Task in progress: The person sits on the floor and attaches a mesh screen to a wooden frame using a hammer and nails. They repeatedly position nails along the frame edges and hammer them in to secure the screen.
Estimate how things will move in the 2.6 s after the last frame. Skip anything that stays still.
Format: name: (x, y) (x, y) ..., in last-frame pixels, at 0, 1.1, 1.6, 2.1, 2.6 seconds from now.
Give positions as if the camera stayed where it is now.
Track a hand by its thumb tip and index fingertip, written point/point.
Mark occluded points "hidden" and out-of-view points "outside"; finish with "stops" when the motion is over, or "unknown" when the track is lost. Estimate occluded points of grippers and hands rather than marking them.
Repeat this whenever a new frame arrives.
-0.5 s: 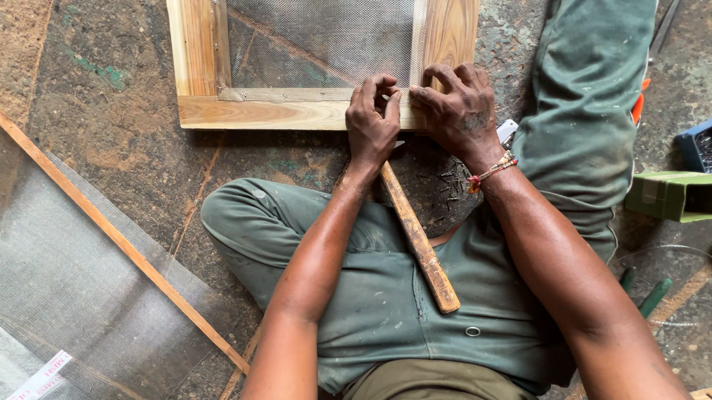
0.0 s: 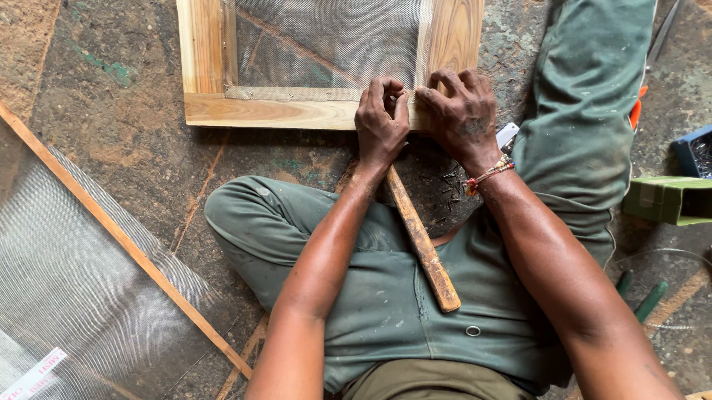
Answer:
wooden-handled hammer: (417, 228) (463, 155) (433, 136) (436, 140) (451, 127)
left hand: (401, 96)/(397, 86) (402, 96)/(396, 89) (399, 96)/(387, 86) (412, 126)/(385, 103) (412, 133)/(389, 105)
right hand: (420, 102)/(419, 92) (457, 189)/(473, 138) (434, 170)/(431, 129) (436, 171)/(436, 131) (442, 167)/(442, 128)

